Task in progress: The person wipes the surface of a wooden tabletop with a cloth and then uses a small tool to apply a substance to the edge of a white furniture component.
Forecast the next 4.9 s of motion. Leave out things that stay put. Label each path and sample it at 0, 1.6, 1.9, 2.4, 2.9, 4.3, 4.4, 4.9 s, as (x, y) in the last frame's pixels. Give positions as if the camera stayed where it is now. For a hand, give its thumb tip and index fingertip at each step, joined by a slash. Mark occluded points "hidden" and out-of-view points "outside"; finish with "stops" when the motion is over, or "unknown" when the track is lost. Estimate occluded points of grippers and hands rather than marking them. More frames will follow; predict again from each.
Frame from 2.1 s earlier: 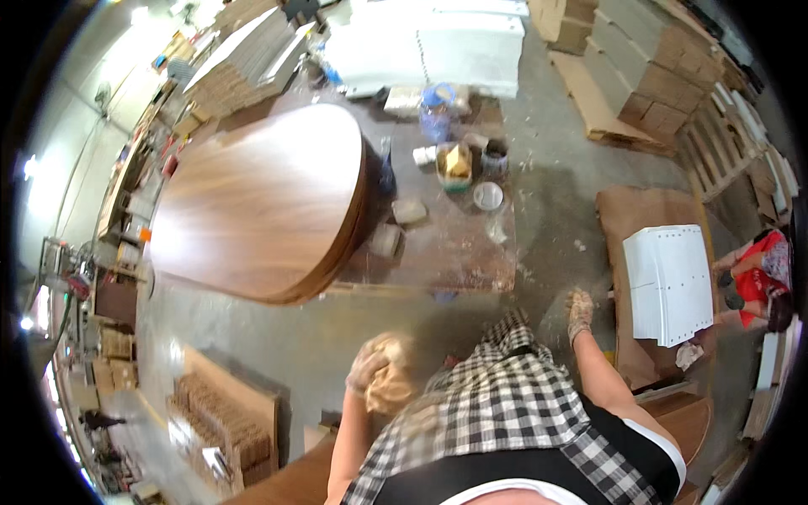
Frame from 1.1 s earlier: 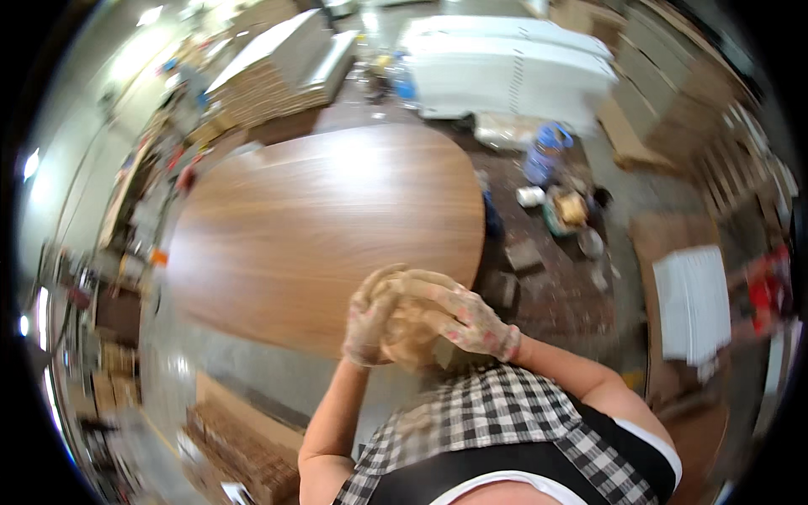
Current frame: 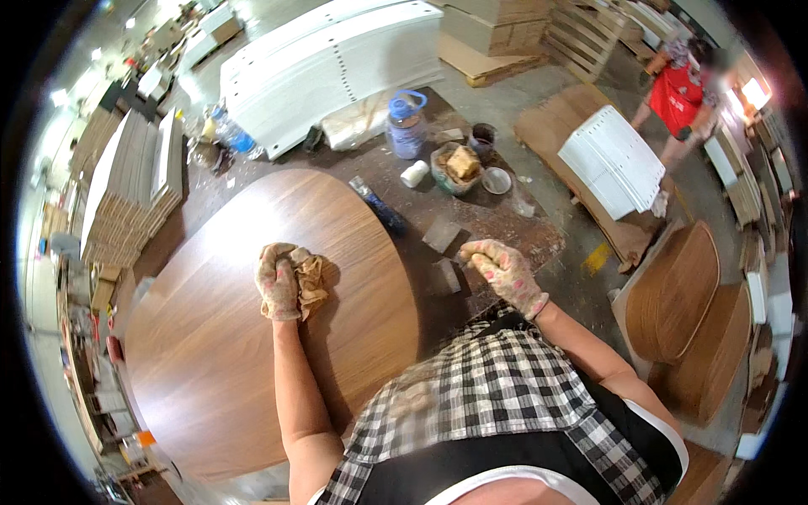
crumpled tan cloth: (304, 279) (282, 291) (279, 293) (286, 295) (288, 298) (280, 304) (282, 302) (280, 311)
small white bottle: (417, 172) (417, 172) (417, 172) (417, 172) (417, 172) (417, 172) (415, 181) (407, 250)
white bottle cap: (409, 179) (409, 179) (409, 179) (409, 179) (409, 179) (409, 179) (412, 189) (430, 243)
left hand: (281, 263)/(290, 251) (252, 265)/(260, 257) (251, 270)/(258, 261) (252, 270)/(258, 259) (253, 270)/(261, 259) (283, 335)/(259, 321) (285, 335)/(262, 321) (409, 304)/(393, 267)
right hand: (475, 259)/(466, 251) (622, 220)/(611, 219) (511, 322)/(510, 318) (502, 318)/(498, 309) (508, 312)/(506, 303) (440, 183)/(428, 170) (412, 188)/(401, 179) (403, 263)/(374, 254)

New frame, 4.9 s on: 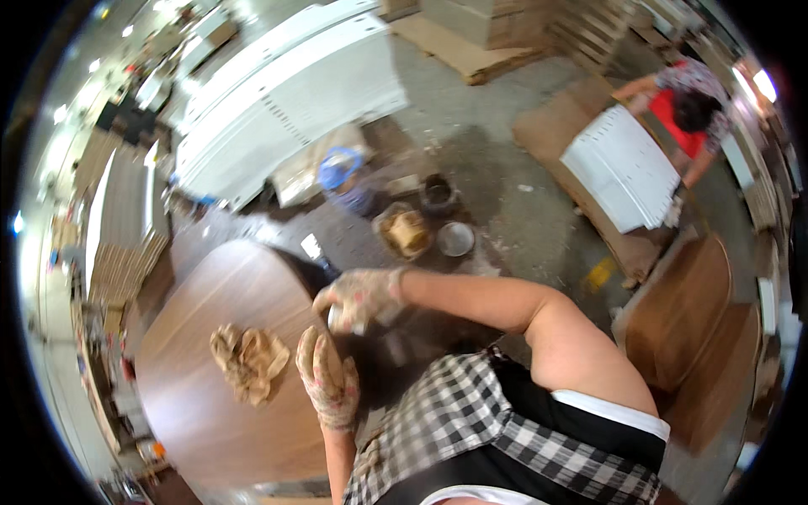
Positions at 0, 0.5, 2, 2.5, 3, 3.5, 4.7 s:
small white bottle: (341, 317) (384, 359) (576, 295) (582, 286) (577, 290) (568, 317) (606, 290)
white bottle cap: (372, 303) (386, 364) (592, 280) (599, 271) (588, 284) (563, 324) (604, 298)
left hand: (344, 360)/(323, 338) (385, 365)/(380, 335) (569, 288)/(560, 283) (578, 281)/(569, 279) (576, 286)/(570, 282) (576, 315)/(569, 299) (618, 290)/(597, 271)
right hand: (339, 327)/(320, 313) (369, 363)/(368, 319) (655, 226)/(647, 236) (642, 245)/(632, 251) (592, 320)/(584, 328) (592, 289)/(585, 291) (598, 265)/(592, 271)

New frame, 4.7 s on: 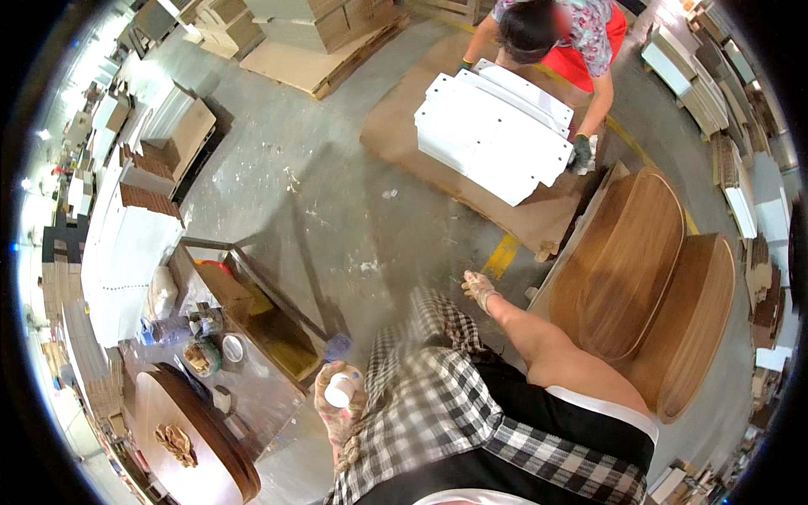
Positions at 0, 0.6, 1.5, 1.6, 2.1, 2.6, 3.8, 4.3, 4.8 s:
small white bottle: (342, 385) (345, 411) (293, 480) (291, 478) (266, 469) (222, 478) (203, 445) stops
white bottle cap: (337, 395) (342, 420) (289, 478) (288, 476) (264, 468) (220, 479) (200, 443) stops
left hand: (357, 383)/(335, 363) (349, 406)/(337, 388) (296, 485)/(287, 464) (294, 482)/(285, 462) (272, 467)/(259, 459) (225, 483)/(220, 463) (208, 452)/(205, 432) stops
right hand: (463, 271)/(462, 276) (477, 199)/(476, 201) (293, 373)/(282, 361) (284, 393)/(270, 385) (238, 396)/(225, 396) (258, 431)/(239, 419) (253, 407)/(253, 402) (253, 409)/(251, 402) (245, 421)/(249, 414)

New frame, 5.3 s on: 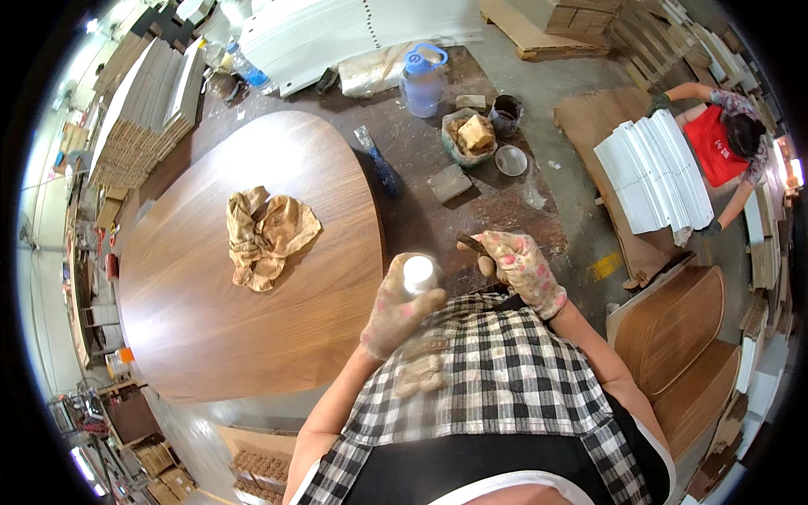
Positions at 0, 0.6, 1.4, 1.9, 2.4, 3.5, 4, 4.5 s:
small white bottle: (420, 278) (423, 276) (428, 294) (442, 305) (441, 319) (404, 310) (401, 339) (441, 332)
white bottle cap: (418, 270) (419, 267) (430, 288) (447, 296) (477, 280) (490, 198) stops
thin metal blade: (471, 244) (468, 255) (464, 272) (422, 282) hidden (429, 256) (423, 299) (463, 294)
left hand: (440, 294)/(428, 262) (446, 287)/(428, 255) (448, 303)/(434, 278) (464, 316)/(441, 279) (460, 331)/(458, 291) (427, 321)/(410, 291) (423, 353)/(410, 323) (460, 342)/(453, 314)
right hand: (483, 242)/(463, 245) (466, 260)/(465, 266) (485, 277)/(470, 264) (438, 321)/(438, 282) (472, 310)/(457, 278) (448, 270)/(441, 264) (440, 313)/(432, 303) (483, 309)/(469, 295)

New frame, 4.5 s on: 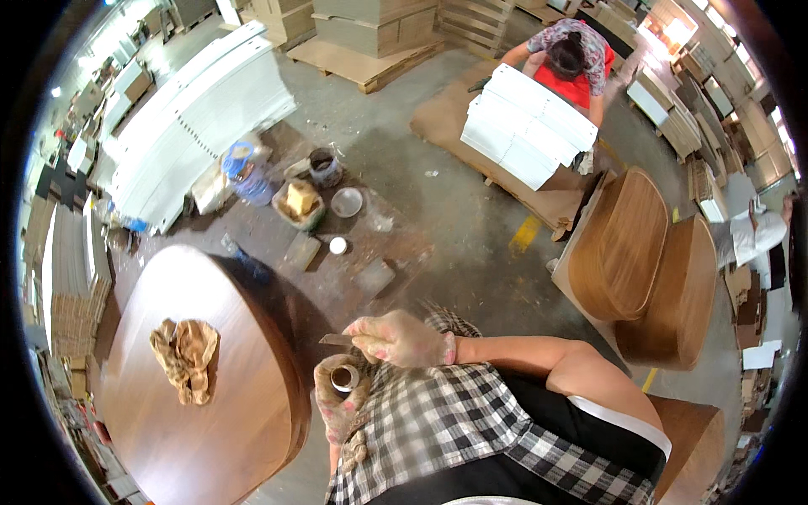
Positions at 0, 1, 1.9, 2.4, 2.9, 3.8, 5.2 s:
small white bottle: (345, 379) (394, 315) (499, 163) (470, 106) (448, 84) (436, 71) (520, 123)
thin metal blade: (337, 340) (396, 257) (508, 136) (481, 108) (458, 83) (446, 79) hidden
left hand: (367, 380)/(346, 360) (415, 322)/(398, 296) (516, 171)/(500, 154) (484, 114)/(473, 101) (463, 88)/(452, 80) (452, 76)/(442, 68) (533, 130)/(518, 118)
right hand: (359, 345)/(346, 337) (412, 280)/(401, 272) (517, 143)/(508, 139) (491, 115)/(485, 112) (468, 85)/(463, 86) (458, 82)/(453, 81) (515, 123)/(506, 128)

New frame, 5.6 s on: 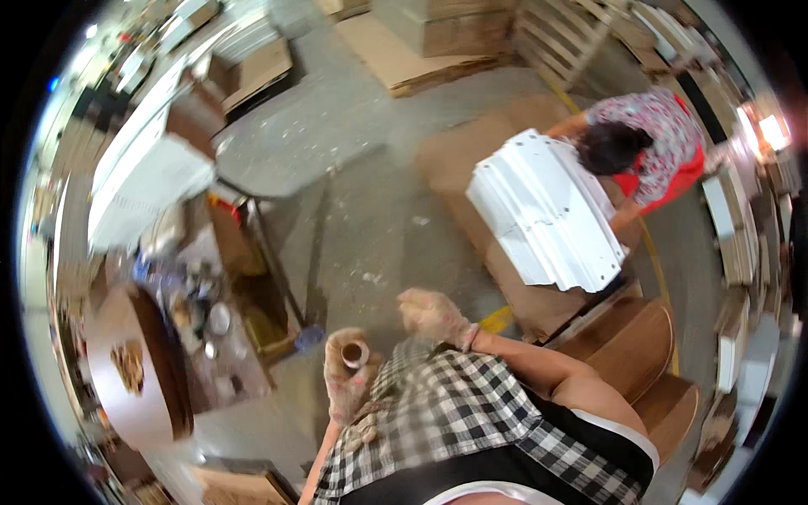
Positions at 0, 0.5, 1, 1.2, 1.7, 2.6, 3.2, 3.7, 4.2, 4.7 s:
small white bottle: (355, 355) (255, 460) (230, 462) (217, 463) (200, 452) (202, 447) (220, 451) stops
thin metal blade: hidden (231, 453) (208, 449) (202, 443) (189, 437) (186, 439) hidden hidden (207, 444) (206, 443)
left hand: (374, 358)/(359, 334) (268, 462)/(248, 452) (236, 460)/(225, 452) (220, 464)/(213, 454) (205, 457)/(197, 441) (205, 451)/(200, 439) (221, 454)/(220, 441) stops
right hand: (407, 307)/(402, 309) (239, 455)/(234, 451) (212, 447)/(210, 445) (203, 439)/(204, 439) (191, 437)/(188, 433) (190, 435)/(182, 432) (207, 449)/(205, 446) (204, 447)/(206, 443) (206, 444)/(210, 441) (205, 438)/(208, 440)

